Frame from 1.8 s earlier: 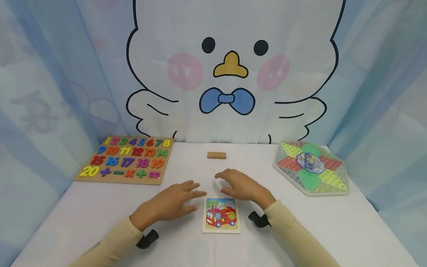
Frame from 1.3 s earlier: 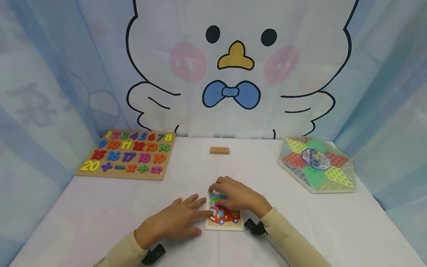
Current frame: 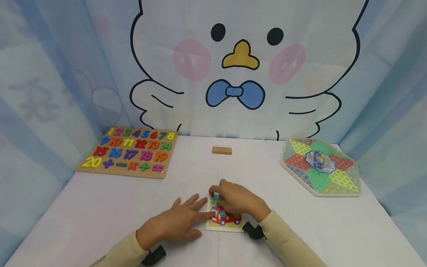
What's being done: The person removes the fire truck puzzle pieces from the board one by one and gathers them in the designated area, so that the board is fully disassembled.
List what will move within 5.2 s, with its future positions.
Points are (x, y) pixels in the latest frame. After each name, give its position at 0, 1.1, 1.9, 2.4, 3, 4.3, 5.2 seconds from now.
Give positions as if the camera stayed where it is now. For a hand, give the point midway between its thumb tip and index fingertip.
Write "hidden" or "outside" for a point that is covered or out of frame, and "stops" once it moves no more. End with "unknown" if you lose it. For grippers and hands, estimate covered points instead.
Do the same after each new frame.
corner puzzle piece with green tree: (215, 201) (216, 197) (226, 186) (240, 183) (239, 183) hidden (240, 181)
right hand: (215, 199) (216, 195) (226, 186) (241, 182) (239, 182) (225, 190) (223, 201)

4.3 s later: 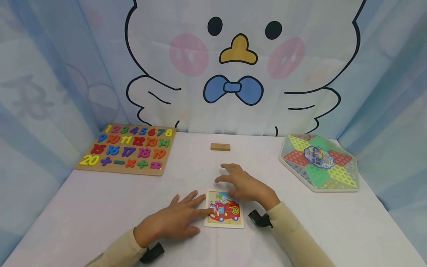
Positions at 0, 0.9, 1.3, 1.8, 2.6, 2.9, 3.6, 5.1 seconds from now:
puzzle piece with sky, tree and ladder: (223, 197) (223, 197) (223, 197) (223, 197) (224, 195) (224, 195) (221, 195) (249, 179)
right hand: (223, 187) (221, 198) (221, 197) (222, 197) (222, 197) (221, 196) (221, 194) (251, 177)

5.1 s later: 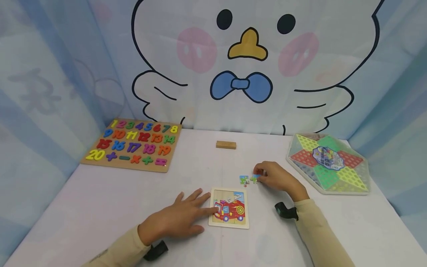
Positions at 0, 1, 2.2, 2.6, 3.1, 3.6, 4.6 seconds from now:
right hand: (257, 177) (256, 178) (234, 189) (235, 200) stops

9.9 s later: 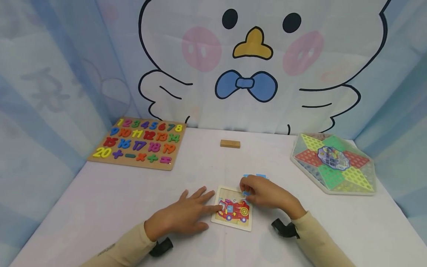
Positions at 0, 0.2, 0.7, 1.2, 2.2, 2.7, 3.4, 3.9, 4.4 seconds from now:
blue corner puzzle piece with red tab: (246, 194) (247, 195) (274, 171) (275, 178) stops
right hand: (246, 195) (247, 195) (272, 171) (276, 177) (275, 177) (244, 186) (225, 202) stops

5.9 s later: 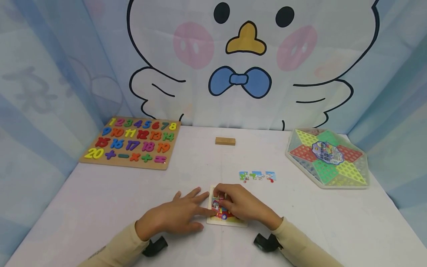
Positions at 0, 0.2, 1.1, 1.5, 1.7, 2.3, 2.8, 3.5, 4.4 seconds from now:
puzzle piece with truck windshield: (217, 203) (220, 197) (249, 187) (252, 190) (247, 191) (245, 188) stops
right hand: (218, 199) (223, 193) (253, 185) (255, 186) (250, 187) (248, 185) (248, 186) (249, 183) (220, 203)

